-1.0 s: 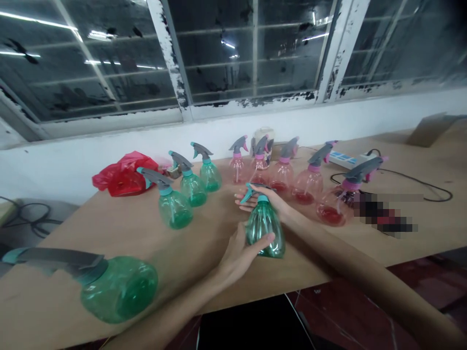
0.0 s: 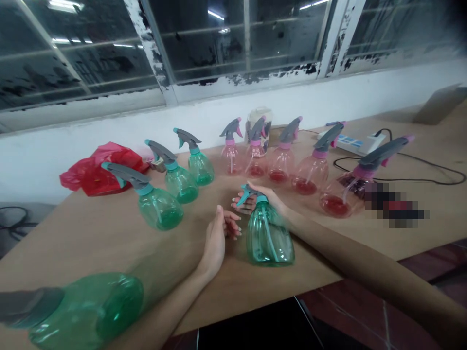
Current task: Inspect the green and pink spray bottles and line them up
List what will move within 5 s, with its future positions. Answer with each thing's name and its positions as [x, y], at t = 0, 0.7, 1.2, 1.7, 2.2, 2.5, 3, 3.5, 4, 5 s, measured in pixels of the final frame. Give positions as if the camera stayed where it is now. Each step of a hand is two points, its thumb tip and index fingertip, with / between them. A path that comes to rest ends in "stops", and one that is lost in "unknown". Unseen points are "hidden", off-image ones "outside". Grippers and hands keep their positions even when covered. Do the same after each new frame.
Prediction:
green spray bottle: [268, 228] [272, 236] [272, 234] [271, 235] [271, 233] [270, 233] [269, 231] [270, 229] [271, 231] [242, 254]
left hand: [220, 205]/[237, 221] [219, 204]/[237, 221] [216, 201]/[230, 215] [216, 203]/[230, 215] [217, 203]/[230, 216] [217, 203]/[231, 215] [220, 203]/[231, 216] [229, 209]/[230, 216] [225, 207]/[231, 214] [250, 295]/[238, 236]
right hand: [248, 185]/[243, 191] [246, 191]/[245, 196] [246, 189]/[237, 196] [247, 189]/[246, 193] [247, 186]/[239, 195] [247, 185]/[239, 194] [251, 185]/[249, 193] [251, 183]/[243, 190] [251, 185]/[248, 192] [231, 253]/[221, 226]

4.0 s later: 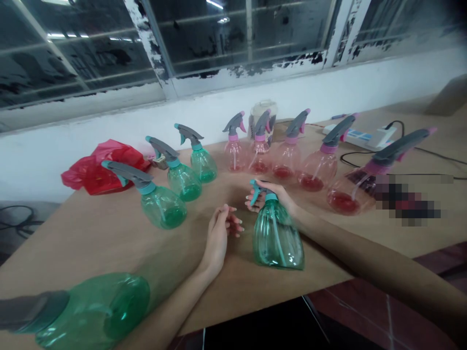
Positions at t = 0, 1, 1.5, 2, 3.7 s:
green spray bottle: [277, 228] [249, 254] [211, 244] [149, 245] [133, 242]
green spray bottle: [158, 200] [158, 200] [158, 200] [158, 200] [187, 204]
left hand: [229, 204]/[235, 212] [258, 296]/[244, 235] [206, 324]/[187, 261] outside outside
right hand: [256, 182]/[253, 189] [240, 255]/[227, 226] [209, 274]/[204, 235] [124, 289]/[131, 235] [172, 210]/[190, 191]

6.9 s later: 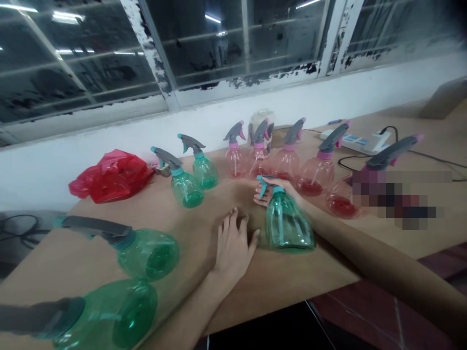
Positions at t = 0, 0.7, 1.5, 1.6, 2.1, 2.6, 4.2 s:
green spray bottle: [287, 217] [284, 223] [283, 219] [283, 219] [283, 226] [289, 230] hidden
left hand: [255, 232]/[248, 219] [257, 233]/[247, 217] [256, 233]/[248, 217] [256, 233]/[248, 218] [255, 234]/[248, 217] [258, 234]/[248, 217] [262, 243]/[251, 224]
right hand: [262, 180]/[261, 183] [259, 183]/[252, 188] [261, 181]/[256, 186] [261, 180]/[255, 186] [263, 178]/[263, 185] [262, 176]/[253, 190] unknown

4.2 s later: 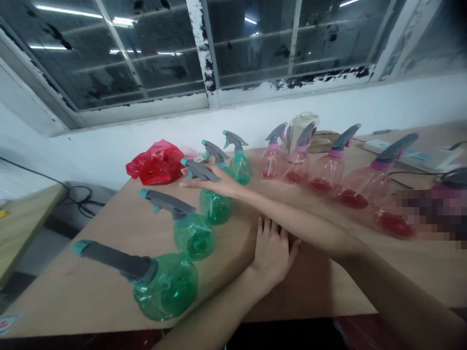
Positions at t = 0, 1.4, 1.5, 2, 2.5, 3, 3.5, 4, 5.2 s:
green spray bottle: [220, 164] [225, 177] [233, 181] [297, 195] [311, 212] [327, 230] [354, 258] [340, 256] [353, 254]
left hand: [299, 243]/[286, 224] [298, 242]/[286, 224] [297, 241]/[286, 223] [316, 252]/[314, 252] [327, 260]/[314, 265] [277, 219]/[268, 205] stops

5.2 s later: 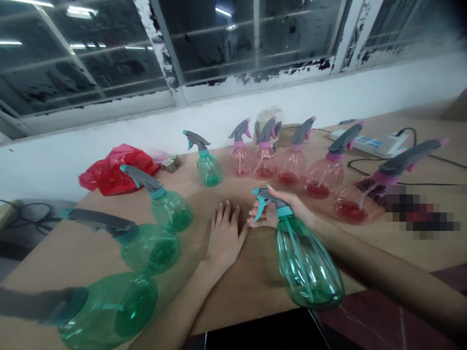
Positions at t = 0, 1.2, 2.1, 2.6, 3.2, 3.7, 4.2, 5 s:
green spray bottle: [302, 253] [303, 256] [300, 253] [295, 243] [230, 188] [189, 185] stops
left hand: [246, 224]/[239, 210] [247, 223]/[238, 209] [247, 224]/[238, 209] [247, 223]/[238, 209] [256, 234]/[247, 218] stops
right hand: [266, 189]/[259, 203] [267, 189]/[269, 206] [267, 188]/[265, 202] [273, 179]/[259, 191] [202, 165]/[201, 151] [160, 169]/[162, 161] [173, 177]/[177, 150] [208, 180]/[210, 175]

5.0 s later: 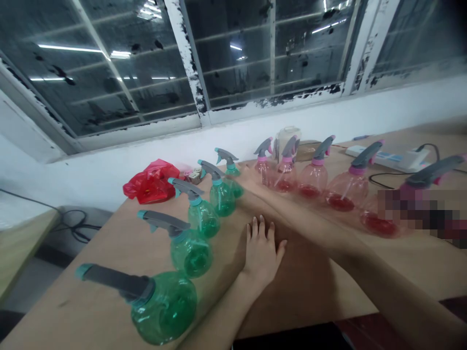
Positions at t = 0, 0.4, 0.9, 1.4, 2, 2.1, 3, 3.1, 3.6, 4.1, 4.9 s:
green spray bottle: [233, 177] [240, 180] [280, 204] [299, 226] [290, 223] [294, 229] [307, 235] [310, 235] [314, 237] [317, 240] [323, 249]
left hand: [283, 241]/[272, 225] [284, 240]/[272, 225] [277, 228]/[267, 228] [313, 257]/[287, 219] [303, 236]/[276, 225] [303, 238]/[279, 229] [301, 241]/[293, 233] [301, 240]/[296, 235] [275, 222]/[288, 237] [283, 225]/[294, 242] [288, 237]/[289, 246]
right hand: [238, 189]/[238, 184] [246, 218]/[241, 208] [272, 209]/[283, 195] [294, 231]/[299, 214] [275, 196]/[266, 193] [276, 200]/[268, 198] [285, 209]/[269, 204] [284, 201]/[271, 204] [291, 213]/[274, 204] [292, 216]/[275, 204] [287, 199]/[286, 207]

